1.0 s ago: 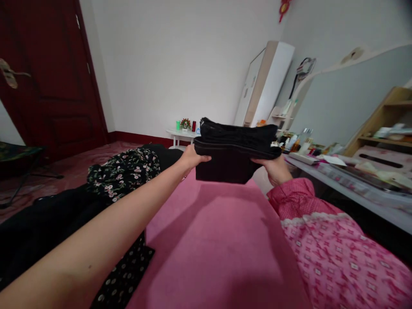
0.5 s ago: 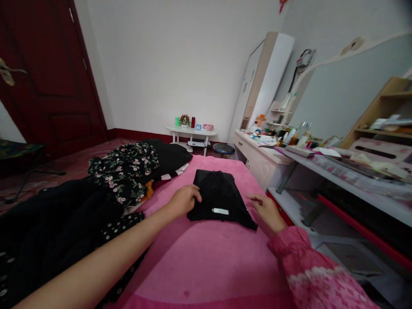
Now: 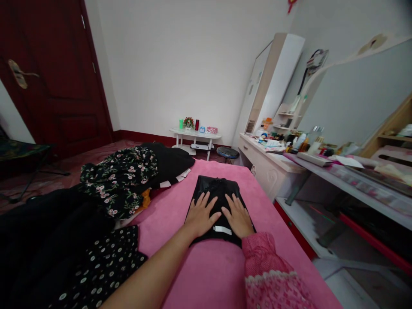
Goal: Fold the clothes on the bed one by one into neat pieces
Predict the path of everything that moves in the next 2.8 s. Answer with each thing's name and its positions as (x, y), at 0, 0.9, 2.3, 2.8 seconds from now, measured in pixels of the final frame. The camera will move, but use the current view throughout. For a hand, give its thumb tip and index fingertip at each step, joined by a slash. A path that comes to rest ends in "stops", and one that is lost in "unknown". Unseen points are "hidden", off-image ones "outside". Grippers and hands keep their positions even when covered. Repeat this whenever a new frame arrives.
folded black top with white label: (219, 204) (218, 211) (238, 174) (236, 171)
left hand: (220, 215)/(217, 199) (203, 211)/(190, 211) (208, 215)/(213, 214) (209, 214)/(214, 214)
right hand: (224, 209)/(227, 197) (240, 208)/(244, 204) (242, 173)/(241, 170) (243, 175)/(240, 168)

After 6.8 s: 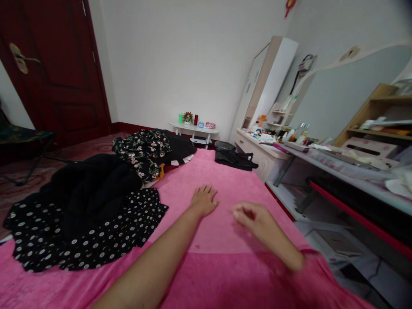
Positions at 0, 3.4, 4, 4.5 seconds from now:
black floral dress: (143, 151) (143, 151) (150, 148) (167, 163)
left hand: (219, 200)/(218, 190) (199, 198)/(201, 189) (157, 156)/(152, 135) unknown
right hand: (230, 200)/(229, 202) (216, 185)/(214, 184) (217, 189)/(213, 190) (221, 181)/(218, 183)

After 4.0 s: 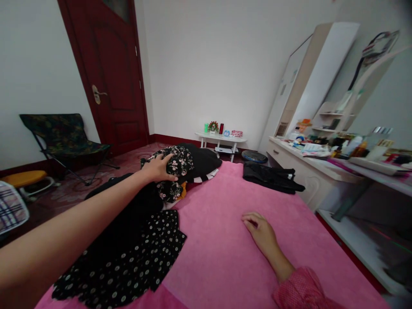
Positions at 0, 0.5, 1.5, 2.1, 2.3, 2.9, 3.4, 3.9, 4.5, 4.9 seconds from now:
black floral dress: (171, 169) (187, 186) (223, 224) (235, 215) (234, 216) (253, 205) (241, 214) (251, 220) (240, 217) (240, 222)
right hand: (246, 221)/(241, 221) (252, 213)/(248, 213) (232, 209)/(236, 191) (257, 200)/(257, 192) (244, 217)/(245, 199) (332, 187)/(341, 187) (262, 204)/(261, 191) (272, 185)/(272, 186) (259, 185)/(263, 182) (255, 192)/(254, 193)

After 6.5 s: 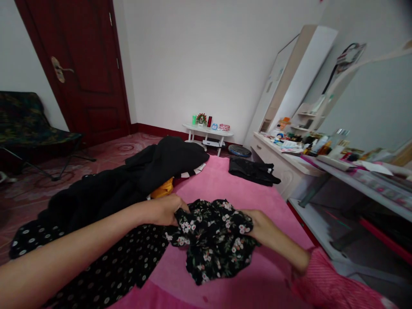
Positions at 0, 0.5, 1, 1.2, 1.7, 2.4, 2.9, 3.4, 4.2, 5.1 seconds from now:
black floral dress: (214, 236) (224, 269) (232, 198) (231, 208) (228, 200) (236, 203) (241, 205) (228, 211) (232, 208) (227, 245)
left hand: (181, 226)/(190, 224) (133, 261)/(122, 245) (207, 159)/(210, 152) (206, 210)/(212, 205) (224, 234)/(230, 234) (239, 258)/(252, 244) (233, 229)/(242, 230) (180, 218)/(186, 219) (190, 202)/(191, 206) unknown

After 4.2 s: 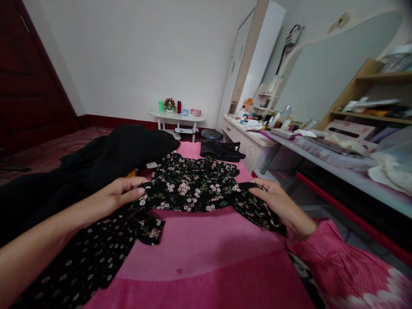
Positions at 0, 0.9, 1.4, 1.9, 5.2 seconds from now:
black floral dress: (196, 187) (199, 221) (194, 211) (190, 204) (205, 215)
right hand: (246, 189)/(243, 191) (272, 184)/(277, 186) (231, 189)/(229, 190) (212, 164)/(210, 157) (267, 249)/(271, 250)

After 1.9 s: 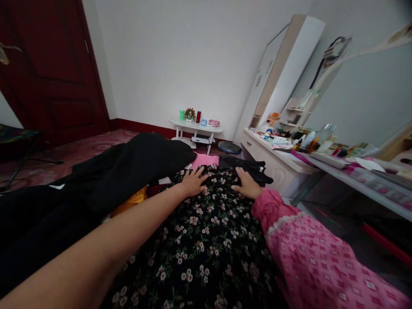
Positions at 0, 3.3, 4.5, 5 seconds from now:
black floral dress: (203, 240) (224, 272) (213, 238) (204, 248)
left hand: (208, 191)/(208, 179) outside (208, 215)/(203, 199) (171, 198)/(175, 196)
right hand: (234, 190)/(232, 179) outside (221, 199)/(226, 188) (212, 213)/(213, 201)

